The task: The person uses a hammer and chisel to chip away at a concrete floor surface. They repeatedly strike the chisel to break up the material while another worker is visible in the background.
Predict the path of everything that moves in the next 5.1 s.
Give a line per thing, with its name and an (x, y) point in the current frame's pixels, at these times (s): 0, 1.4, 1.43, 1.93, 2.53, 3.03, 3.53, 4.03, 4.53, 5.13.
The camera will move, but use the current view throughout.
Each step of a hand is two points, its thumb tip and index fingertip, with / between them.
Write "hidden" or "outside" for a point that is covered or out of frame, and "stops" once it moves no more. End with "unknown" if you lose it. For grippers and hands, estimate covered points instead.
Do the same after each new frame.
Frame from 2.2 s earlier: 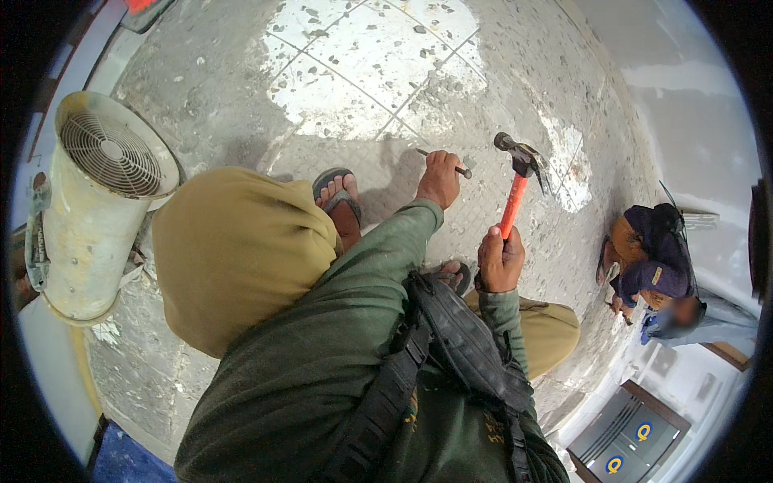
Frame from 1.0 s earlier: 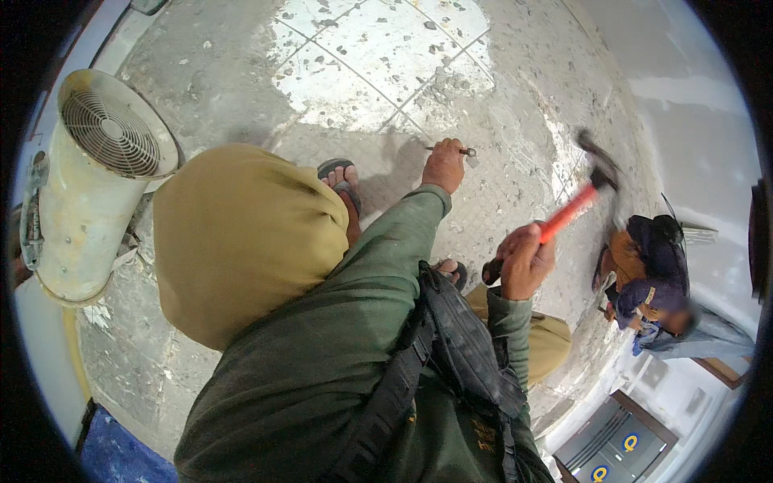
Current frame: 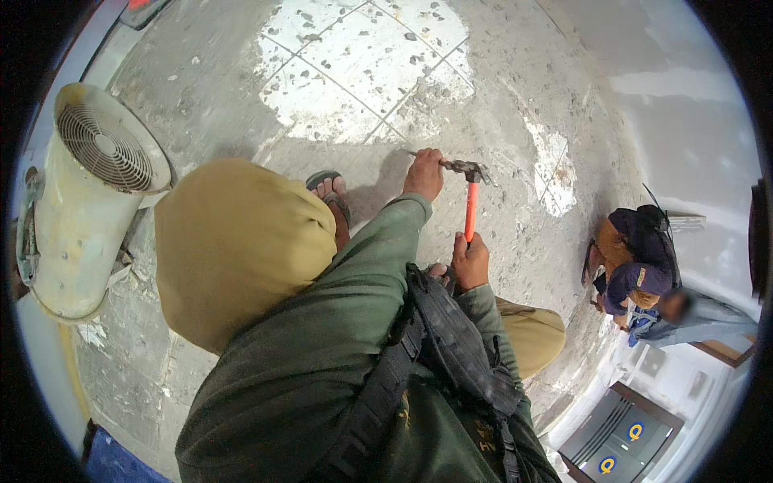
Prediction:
claw hammer with orange handle: (471, 205) (566, 214) (579, 223) (551, 200) (455, 195) (467, 201) (511, 254) (442, 224) (444, 222) (499, 202)
metal chisel: (426, 158) (411, 150) (411, 149) (408, 150) (408, 152) (407, 163) (404, 170) (403, 164) (400, 159) (415, 163)
left hand: (440, 163)/(440, 160) (421, 151)/(421, 145) (421, 151)/(421, 145) (420, 152)/(420, 147) (419, 156)/(420, 148) (417, 171)/(417, 167) (418, 172)/(414, 170) (416, 163)/(412, 164) (412, 162)/(407, 163) (431, 158)/(426, 157)
right hand: (461, 232)/(462, 243) (528, 230)/(512, 236) (532, 229)/(514, 234) (499, 216)/(487, 227) (454, 219)/(457, 228) (455, 231)/(456, 239) (469, 249)/(465, 256) (444, 244)/(448, 248) (441, 243)/(447, 247) (476, 227)/(472, 235)

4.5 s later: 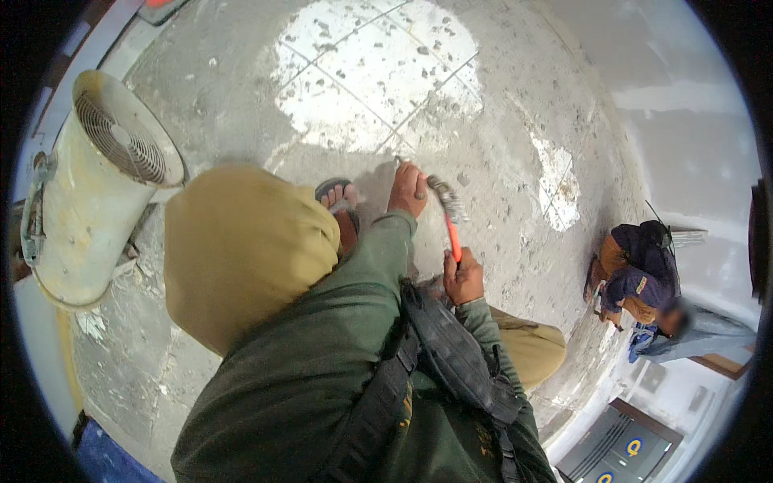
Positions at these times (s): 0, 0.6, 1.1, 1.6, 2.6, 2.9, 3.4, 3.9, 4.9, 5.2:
claw hammer with orange handle: (453, 232) (507, 213) (495, 215) (488, 209) (456, 197) (517, 224) (431, 192) (526, 197) (511, 194) (505, 192)
metal chisel: (412, 170) (426, 174) (423, 169) (418, 165) (408, 162) (409, 162) (390, 153) (372, 138) (402, 142) (417, 145)
left hand: (423, 173)/(418, 174) (442, 170)/(437, 169) (437, 169)/(435, 164) (433, 161)/(428, 159) (419, 154)/(415, 150) (421, 153)/(416, 152) (416, 153)/(414, 150) (382, 126)/(382, 130) (415, 142)/(415, 145) (431, 153)/(426, 154)
right hand: (449, 252)/(455, 256) (484, 238)/(480, 245) (476, 242)/(472, 252) (472, 236)/(468, 247) (456, 226)/(460, 235) (470, 227)/(472, 235) (449, 224)/(454, 230) (504, 225)/(496, 237) (496, 228)/(492, 235) (494, 229)/(490, 232)

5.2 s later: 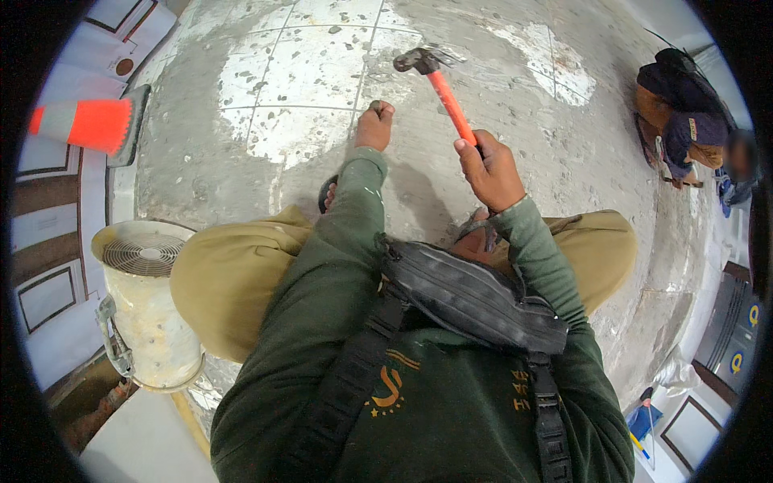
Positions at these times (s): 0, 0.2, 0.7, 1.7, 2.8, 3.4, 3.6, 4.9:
claw hammer with orange handle: (449, 103) (471, 69) (446, 68) (435, 127) (550, 145) (466, 139) (537, 132) (525, 114)
metal chisel: (376, 111) (377, 110) (379, 113) (389, 116) (412, 124) (412, 120) (413, 123) (422, 132)
left hand: (392, 109)/(390, 112) (389, 112)/(389, 116) (388, 116)/(386, 122) (399, 119)/(396, 124) (422, 122)/(424, 113) (419, 118)/(420, 107) (419, 121)/(419, 110) (431, 132)/(434, 125)
right hand: (460, 144)/(465, 149) (461, 127)/(465, 130) (443, 124)/(456, 131) (447, 155)/(456, 156) (506, 153)/(499, 167) (464, 168)/(471, 181) (492, 151)/(489, 166) (507, 136)/(504, 155)

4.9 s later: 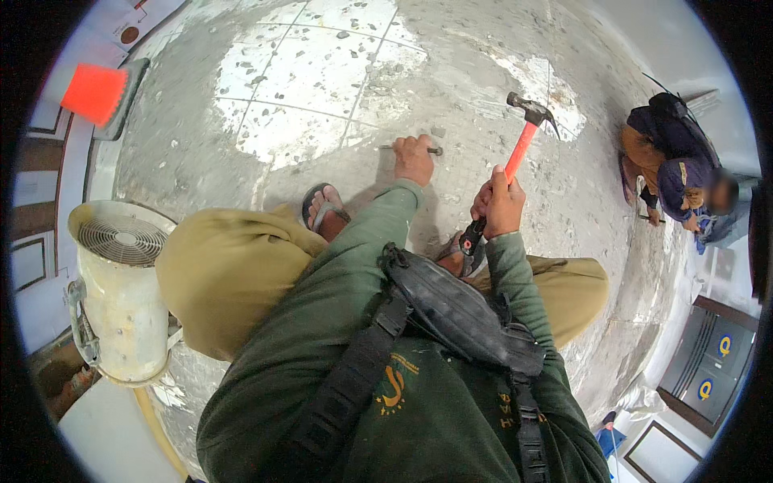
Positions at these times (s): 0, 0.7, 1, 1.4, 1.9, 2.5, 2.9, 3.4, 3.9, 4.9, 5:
claw hammer with orange handle: (521, 147) (479, 140) (480, 136) (496, 154) (435, 166) (476, 148) (470, 152) (513, 144) (476, 131) (476, 148) (483, 146)
metal chisel: (413, 150) (399, 147) (392, 147) (394, 142) (385, 142) (395, 152) (392, 153) (382, 144) (378, 143) (395, 150) (414, 154)
left hand: (422, 151)/(426, 144) (413, 143)/(412, 138) (405, 132)/(403, 139) (403, 134)/(401, 130) (395, 131)/(392, 131) (410, 144)/(406, 146) (408, 153)/(404, 143) (391, 139)/(385, 129) (382, 133)/(381, 131) (412, 145)/(406, 140) (429, 154)/(425, 147)
right hand: (500, 166)/(494, 183) (468, 169)/(467, 187) (470, 170)/(467, 187) (462, 179)/(462, 189) (438, 194)/(447, 199) (463, 184)/(467, 197) (460, 185)/(464, 197) (478, 171)/(473, 184) (452, 168)/(452, 183) (470, 180)/(472, 194) (476, 178)/(478, 192)

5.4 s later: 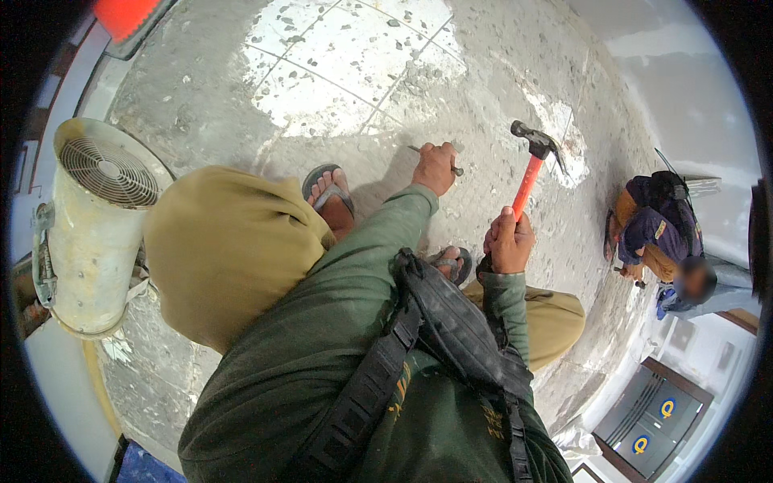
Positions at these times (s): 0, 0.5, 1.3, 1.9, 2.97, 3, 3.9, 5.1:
claw hammer with orange handle: (528, 182) (551, 184) (560, 211) (471, 186) (543, 197) (537, 202) (533, 184) (538, 197)
metal chisel: (436, 161) (432, 146) (426, 142) (424, 142) (426, 148) (429, 149) (441, 155) (433, 147)
left hand: (449, 171)/(451, 161) (446, 142)/(442, 137) (436, 135)/(434, 130) (438, 147)/(437, 139) (445, 142)/(439, 141) (445, 141)/(440, 140) (455, 154)/(453, 149) (448, 137)/(443, 135)
right hand: (509, 208)/(502, 220) (527, 209)/(515, 219) (514, 208)/(502, 211) (465, 214)/(470, 221) (496, 213)/(487, 224) (490, 215)/(483, 225) (511, 208)/(502, 223) (496, 212)/(492, 219)

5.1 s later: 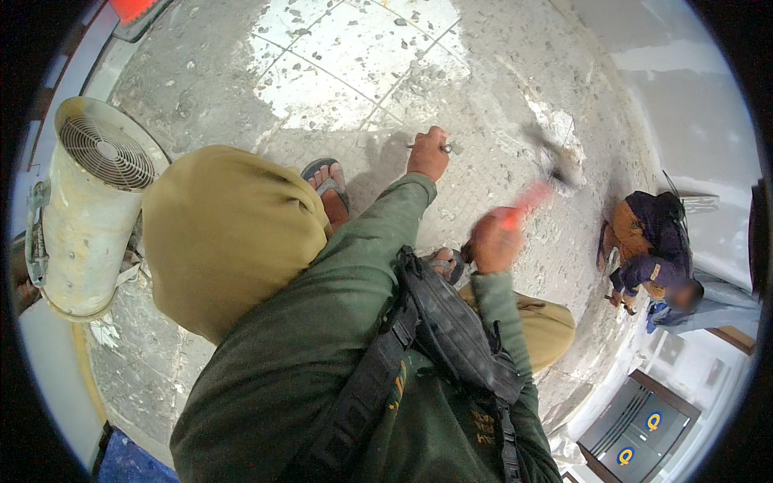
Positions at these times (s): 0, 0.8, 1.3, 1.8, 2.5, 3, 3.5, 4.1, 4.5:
claw hammer with orange handle: (531, 200) (533, 192) (521, 190) (596, 236) (494, 185) (517, 180) (547, 189) (558, 199) (490, 198)
metal chisel: (429, 147) (444, 155) (436, 151) (433, 146) (437, 147) (433, 147) (439, 153) stops
left hand: (445, 138)/(439, 136) (462, 149)/(457, 147) (455, 144)/(449, 144) (446, 140)/(444, 136) (449, 141)/(447, 137) (448, 144)/(446, 138) (457, 146)/(452, 144) (458, 149)/(453, 150) (456, 142)/(451, 143)
right hand: (489, 214)/(485, 221) (511, 214)/(501, 228) (502, 214)/(494, 227) (555, 222)/(533, 222) (480, 213)/(479, 227) (493, 205)/(485, 219) (516, 207)/(506, 218) (529, 214)/(514, 222) (482, 216)/(480, 223)

